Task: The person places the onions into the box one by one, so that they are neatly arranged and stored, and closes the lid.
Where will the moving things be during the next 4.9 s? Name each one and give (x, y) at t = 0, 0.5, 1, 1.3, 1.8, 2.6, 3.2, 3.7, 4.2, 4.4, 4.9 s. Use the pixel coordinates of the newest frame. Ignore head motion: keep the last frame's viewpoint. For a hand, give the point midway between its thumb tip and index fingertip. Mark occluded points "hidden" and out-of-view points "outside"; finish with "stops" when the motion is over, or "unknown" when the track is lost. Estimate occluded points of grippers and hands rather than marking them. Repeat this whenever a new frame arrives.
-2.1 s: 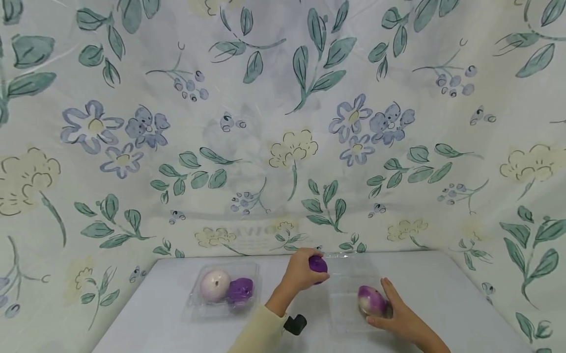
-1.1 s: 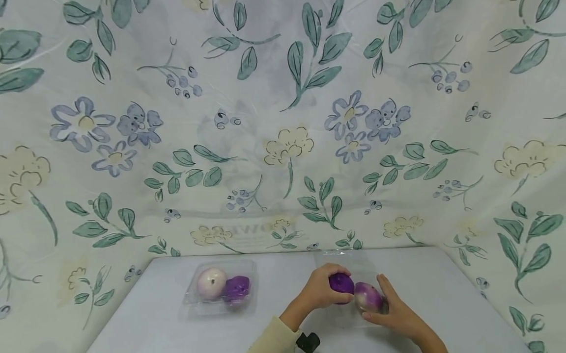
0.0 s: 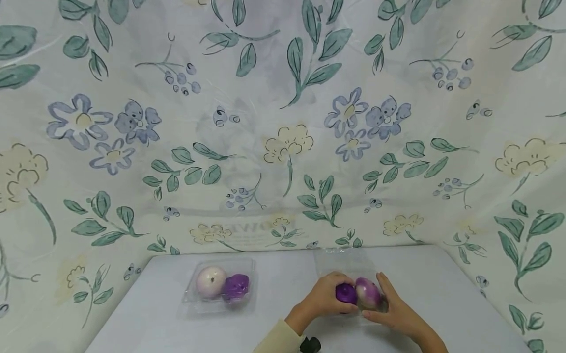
left hand: (341, 296) (342, 295) (341, 293) (339, 289) (334, 277) (309, 256) (306, 265) (303, 264) (307, 266) stops

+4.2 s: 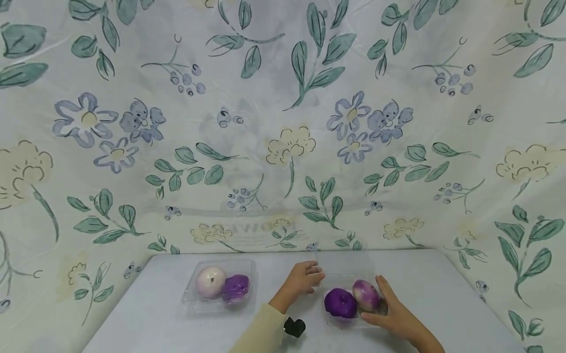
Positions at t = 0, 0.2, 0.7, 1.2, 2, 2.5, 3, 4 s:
left hand: (307, 267) (307, 267) (308, 266) (311, 269) (311, 285) (318, 289) (313, 294) (308, 289)

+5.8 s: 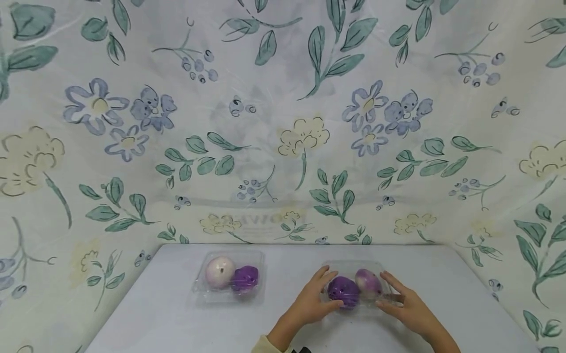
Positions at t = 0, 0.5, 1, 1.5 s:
dark purple onion: (343, 292) (341, 293) (323, 282) (309, 274)
purple and white streaked onion: (368, 283) (365, 284) (347, 272) (331, 264)
clear plastic clamshell box: (356, 287) (353, 287) (336, 276) (321, 268)
left hand: (325, 283) (320, 285) (302, 275) (288, 267)
right hand: (363, 285) (359, 285) (340, 272) (324, 264)

